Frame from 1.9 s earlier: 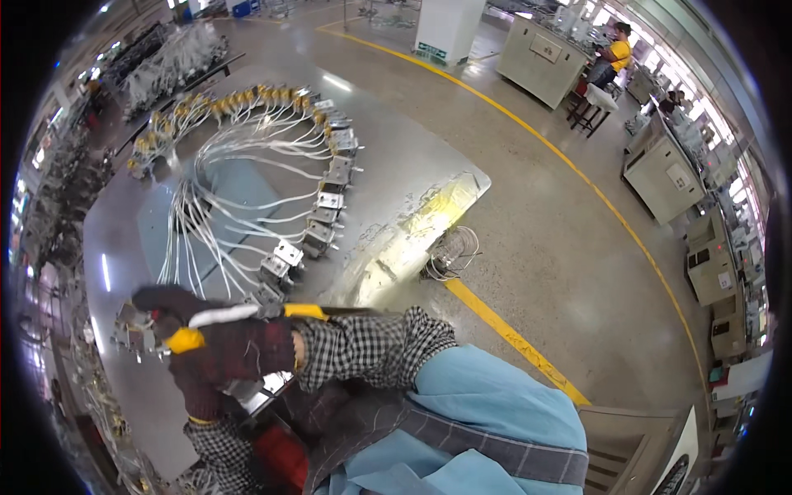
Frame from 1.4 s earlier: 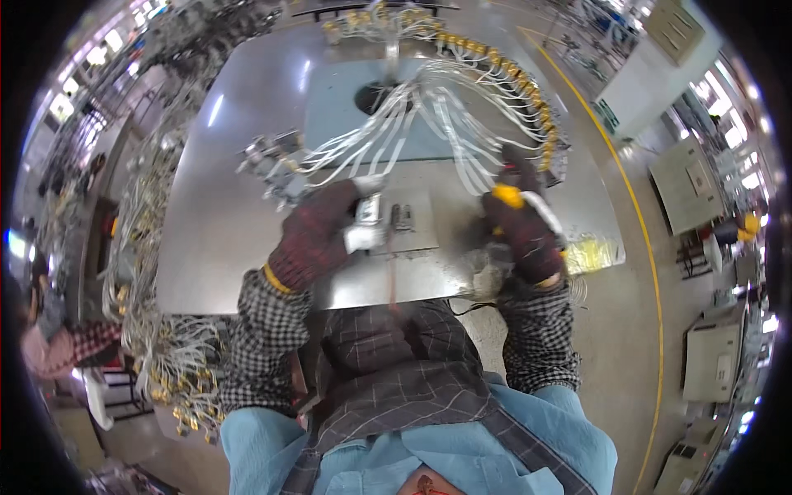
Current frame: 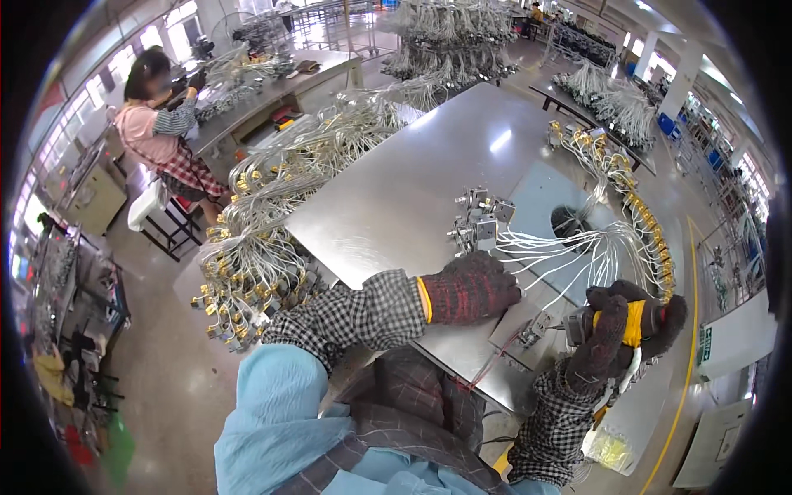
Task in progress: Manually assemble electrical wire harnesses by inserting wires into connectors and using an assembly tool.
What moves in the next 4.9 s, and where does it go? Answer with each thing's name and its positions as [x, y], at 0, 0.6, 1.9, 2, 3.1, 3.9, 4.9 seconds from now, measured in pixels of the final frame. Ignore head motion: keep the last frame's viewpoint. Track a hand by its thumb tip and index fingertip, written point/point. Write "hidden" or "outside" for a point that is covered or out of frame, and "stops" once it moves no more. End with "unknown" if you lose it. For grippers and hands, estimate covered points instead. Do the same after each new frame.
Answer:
metal thermostat with white lead: hidden [525, 307] [557, 319] stops
metal thermostat with white lead: hidden hidden [496, 288] [496, 288] [515, 297] [541, 322] [553, 354]
left hand: [488, 316]/[514, 295] [517, 339]/[539, 293] [487, 264]/[509, 223] [488, 264]/[509, 224] [509, 320]/[529, 283] [534, 352]/[537, 306] [488, 257]/[508, 219]
right hand: [618, 300]/[666, 288] [627, 301]/[683, 290] [609, 295]/[681, 283] [608, 294]/[679, 282] [603, 299]/[676, 292] [628, 295]/[692, 297] [626, 292]/[682, 274]

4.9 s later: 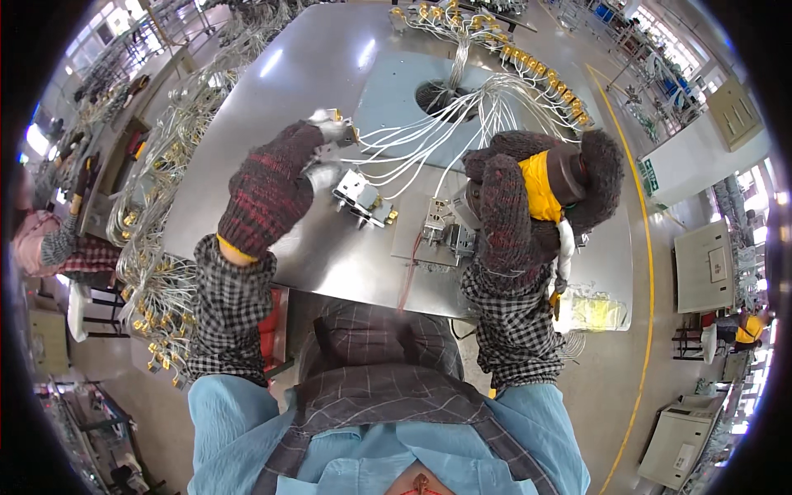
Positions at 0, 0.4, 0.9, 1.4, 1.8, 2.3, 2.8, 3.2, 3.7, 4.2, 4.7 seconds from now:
electric screwdriver with yellow tape: [537, 186] [537, 187] [581, 186] [530, 181] [542, 188] [537, 179] [542, 180] [584, 185] [542, 179] [537, 183] [442, 268]
metal thermostat with white lead: [358, 194] [403, 200] [428, 208] [442, 218] [437, 215] [485, 250] stops
metal thermostat with white lead: hidden [354, 184] [354, 184] [354, 184] [354, 184] [383, 211] [394, 205] [425, 211] [441, 213] stops
metal thermostat with white lead: hidden hidden hidden hidden hidden hidden hidden hidden hidden [397, 192] [399, 213]
left hand: [342, 177]/[344, 125] [413, 217]/[413, 172] [449, 241]/[448, 188] [451, 248]/[443, 200] [450, 248]/[444, 199] [395, 230]/[408, 162] [403, 241]/[410, 186] [439, 247]/[436, 194] [444, 242]/[445, 177] [411, 218]/[413, 161] [401, 243]/[416, 192]
right hand: [516, 149]/[593, 105] [530, 126]/[609, 91] [580, 166]/[652, 149] [496, 162]/[590, 117] [532, 163]/[615, 128] [489, 159]/[595, 118] [505, 156]/[604, 119] [585, 160]/[649, 142] [502, 156]/[591, 117] [517, 157]/[604, 124] [443, 263]/[467, 194]

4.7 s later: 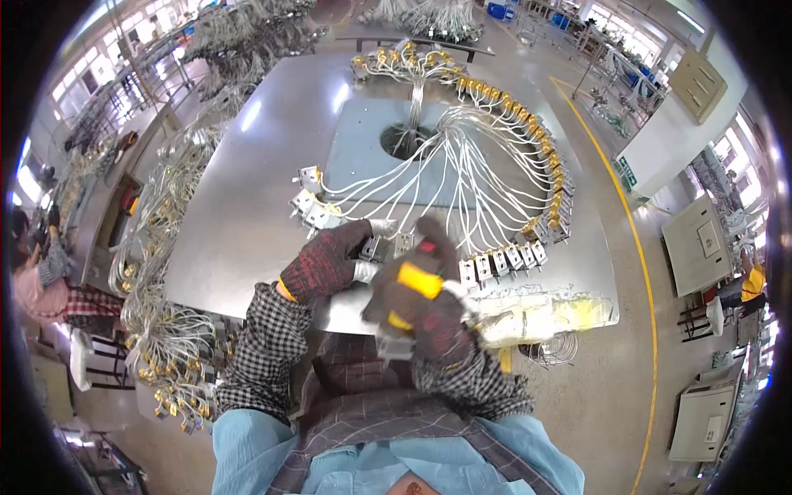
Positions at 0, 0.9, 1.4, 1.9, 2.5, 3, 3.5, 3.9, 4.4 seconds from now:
electric screwdriver with yellow tape: [415, 291] [583, 218] [505, 194] [489, 201] [481, 198] [484, 189] [520, 189] [509, 196] [445, 203]
metal thermostat with white lead: [402, 245] [473, 263] hidden hidden hidden hidden hidden hidden hidden
metal thermostat with white lead: [376, 249] [427, 236] [415, 246] [411, 248] [407, 248] [407, 248] [431, 258] [437, 258] hidden
metal thermostat with white lead: hidden [335, 221] [335, 221] [335, 221] [335, 221] [353, 223] [394, 241] [411, 251] hidden
left hand: [383, 276]/[391, 230] [429, 271]/[429, 218] [427, 279]/[415, 232] [423, 280]/[415, 232] [321, 242]/[343, 216] [362, 244]/[367, 208] [412, 274]/[408, 222] [424, 281]/[415, 232] [364, 274]/[369, 234]
right hand: [413, 285]/[430, 224] [600, 193]/[618, 174] [495, 178]/[545, 135] [461, 188]/[535, 140] [439, 188]/[519, 137] [453, 175]/[529, 131] [509, 169]/[574, 137] [490, 176]/[560, 136] [420, 191]/[468, 145]

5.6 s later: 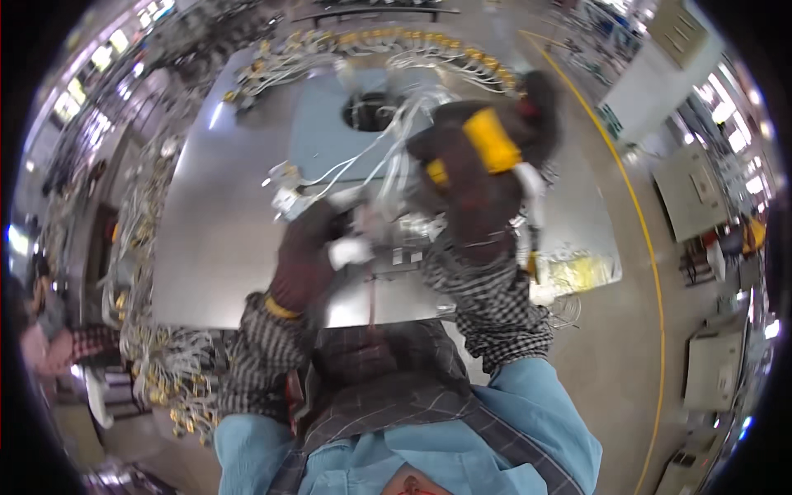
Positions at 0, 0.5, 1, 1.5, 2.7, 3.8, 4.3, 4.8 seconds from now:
electric screwdriver with yellow tape: [483, 145] [469, 157] [441, 167] [439, 170] [446, 168] [522, 158] [457, 163] [438, 170]
metal thermostat with white lead: hidden [309, 209] [309, 209] [298, 197] [380, 228] [413, 248] stops
metal thermostat with white lead: hidden hidden hidden hidden [287, 199] [399, 233] [383, 224] [380, 229]
left hand: [368, 247]/[359, 198] [392, 253]/[373, 205] [338, 218]/[313, 176] [313, 203]/[293, 170] [397, 254]/[378, 208] [413, 264]/[399, 209] [403, 262]/[378, 212] [349, 202]/[337, 171]
right hand: [453, 132]/[517, 81] [440, 137]/[526, 80] [401, 159]/[495, 83] [391, 163]/[479, 85] [400, 163]/[481, 90] [507, 132]/[577, 91] [414, 154]/[503, 85] [386, 164]/[471, 85]

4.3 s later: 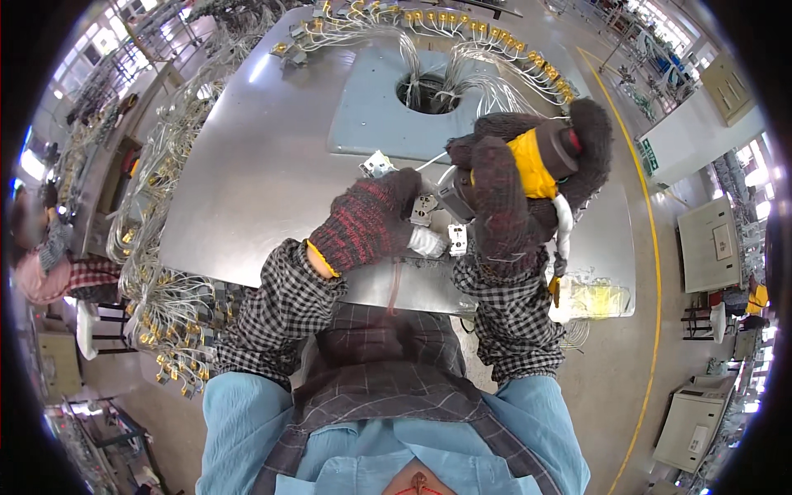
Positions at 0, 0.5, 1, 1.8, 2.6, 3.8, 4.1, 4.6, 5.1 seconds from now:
electric screwdriver with yellow tape: [528, 165] [510, 167] [572, 165] [543, 165] [499, 176] [431, 226] [418, 251] [565, 220] [584, 149]
metal thermostat with white lead: [423, 208] [418, 213] [459, 243] [462, 252] hidden hidden hidden hidden hidden
metal thermostat with white lead: [376, 166] [378, 163] [423, 203] [422, 210] [423, 216] [423, 216] [423, 216] [423, 216] hidden
bundle of white-wired thermostats: [332, 30] [332, 30] [332, 30] [332, 30] [332, 30] [308, 75] [308, 153] [334, 141] [317, 136]
left hand: [437, 252]/[420, 195] [392, 179]/[385, 145] [432, 236]/[427, 182] [431, 250]/[420, 191] [389, 106]/[398, 63] [354, 103]/[352, 81] [370, 112]/[360, 92] [430, 91]/[418, 84] [432, 86]/[425, 67]
right hand: [488, 145]/[587, 100] [456, 147]/[560, 91] [558, 139]/[624, 113] [516, 143]/[614, 109] [477, 174]/[512, 115] [389, 241]/[410, 157] [413, 254]/[420, 204] [543, 218]/[557, 185] [578, 120]/[627, 104]

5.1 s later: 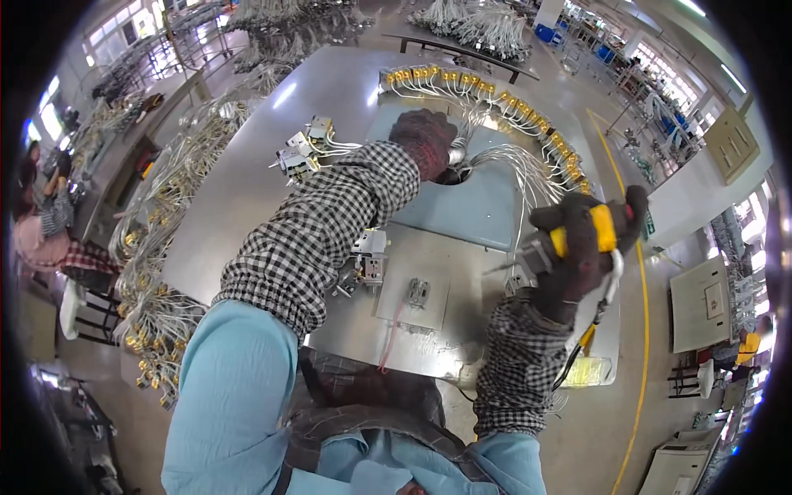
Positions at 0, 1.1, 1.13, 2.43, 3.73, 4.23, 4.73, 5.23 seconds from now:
electric screwdriver with yellow tape: [582, 233] [571, 232] [570, 238] [521, 256] [556, 265] [546, 262] [547, 264] [526, 264]
bundle of white-wired thermostats: [337, 186] [312, 191] stops
metal thermostat with white lead: hidden [368, 238] [372, 240] [467, 300] [467, 300] [467, 300] [467, 300] hidden
metal thermostat with white lead: hidden [365, 298] [365, 298] hidden [413, 280] [418, 285] [422, 285] [427, 282]
left hand: [450, 152]/[446, 132] [372, 252]/[369, 202] [373, 253]/[368, 202] [376, 318]/[381, 265] [415, 308]/[421, 256] stops
right hand: [580, 209]/[626, 190] [565, 211]/[622, 185] [567, 217]/[628, 192] [485, 236]/[586, 197] [553, 242]/[635, 215] [530, 236]/[616, 207] [534, 241]/[615, 210] [495, 239]/[593, 205]

